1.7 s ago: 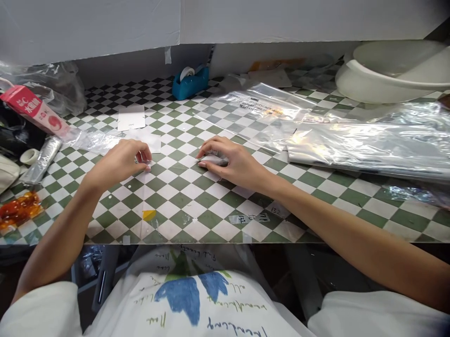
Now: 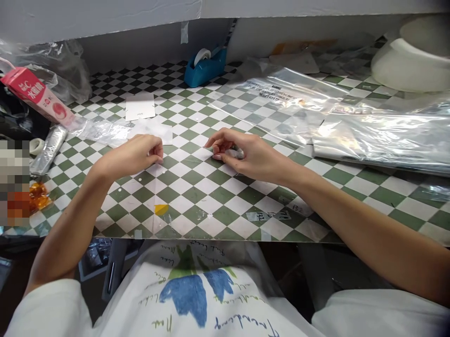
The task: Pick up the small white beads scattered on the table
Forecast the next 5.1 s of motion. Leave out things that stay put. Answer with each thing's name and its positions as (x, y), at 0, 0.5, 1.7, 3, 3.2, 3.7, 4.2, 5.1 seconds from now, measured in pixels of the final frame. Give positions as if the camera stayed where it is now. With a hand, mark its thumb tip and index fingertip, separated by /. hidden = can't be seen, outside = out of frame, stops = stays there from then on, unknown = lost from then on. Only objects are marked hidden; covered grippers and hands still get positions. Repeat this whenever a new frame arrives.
handful of small white beads: hidden hidden hidden (178, 172) (166, 166) (155, 156) (170, 169) (169, 179)
left hand: (159, 158)/(160, 161) (188, 154)/(192, 164) (133, 112)/(151, 89) (174, 148)/(197, 143) (171, 150)/(178, 141) (163, 150)/(157, 129) (176, 146)/(187, 138) (171, 151)/(189, 147)
right hand: (217, 154)/(209, 150) (197, 160)/(183, 162) (180, 212)/(165, 193) (197, 172)/(175, 157) (206, 129)/(198, 102) (196, 217)/(181, 201) (204, 262)/(188, 246) (269, 168)/(266, 139)

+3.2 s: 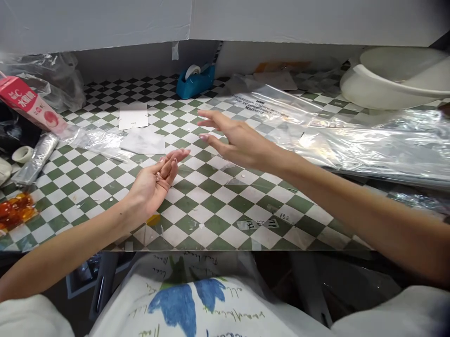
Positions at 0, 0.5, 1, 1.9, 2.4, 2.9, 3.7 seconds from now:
handful of small white beads: (158, 176) (147, 167) (162, 180) (161, 189) (162, 188) (167, 191) (148, 191)
left hand: (163, 160)/(170, 151) (155, 161)/(149, 140) (168, 157)/(178, 149) (163, 162)/(180, 158) (164, 161)/(181, 158) (166, 160)/(188, 159) (139, 162)/(160, 154)
right hand: (196, 141)/(188, 115) (188, 228)/(173, 211) (195, 276)/(179, 260) (255, 179)/(251, 152) (237, 208)/(227, 185) (236, 268)/(217, 263) (181, 172)/(179, 159)

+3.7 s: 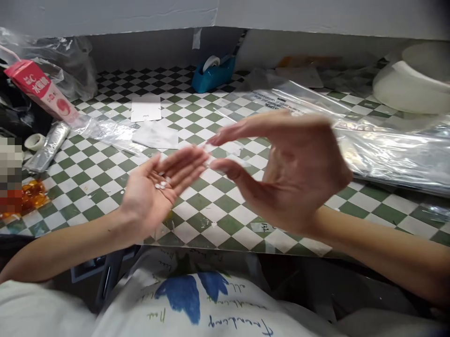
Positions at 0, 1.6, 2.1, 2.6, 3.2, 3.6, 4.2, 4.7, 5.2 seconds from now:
handful of small white beads: (162, 184) (149, 219) hidden hidden (118, 210) (135, 212) (126, 211) (127, 212) (122, 213)
left hand: (153, 154)/(178, 146) (151, 193)/(166, 178) unknown
right hand: (207, 166)/(215, 151) (158, 212)/(143, 201) (118, 222)/(116, 187) (146, 245)/(138, 231) (162, 259)/(162, 256) (182, 241)/(169, 237) (167, 245)/(154, 237) (166, 248)/(155, 239) (163, 252)/(165, 252)

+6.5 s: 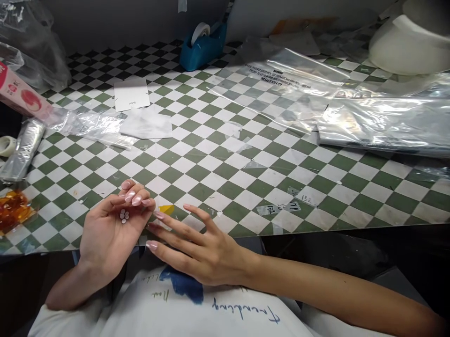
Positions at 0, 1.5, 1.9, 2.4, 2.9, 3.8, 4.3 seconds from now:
clear plastic bag with black print: (274, 86) (270, 79) (243, 97) (218, 129) (367, 1) (331, 58) (331, 58)
handful of small white beads: (124, 215) hidden (160, 202) (152, 211) (147, 209) (160, 207) (166, 206)
left hand: (131, 202)/(118, 189) (169, 195)/(173, 169) (169, 189)/(155, 172) (156, 182)/(143, 173) (150, 181)/(133, 180) (164, 192)/(143, 181) (173, 183)/(179, 171)
right hand: (166, 256)/(152, 244) (283, 90)/(302, 56) (264, 116)/(245, 115) (277, 124)/(249, 129) (346, 44)/(371, 6) (250, 78)/(255, 81) (207, 162)/(199, 168)

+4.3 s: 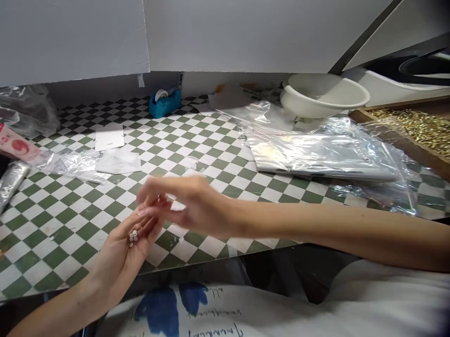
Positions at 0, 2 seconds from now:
white tissue: (118, 162) (88, 246)
left hand: (141, 214)/(145, 204) (109, 214)/(122, 200)
right hand: (152, 199)/(144, 204) (107, 265)/(105, 252)

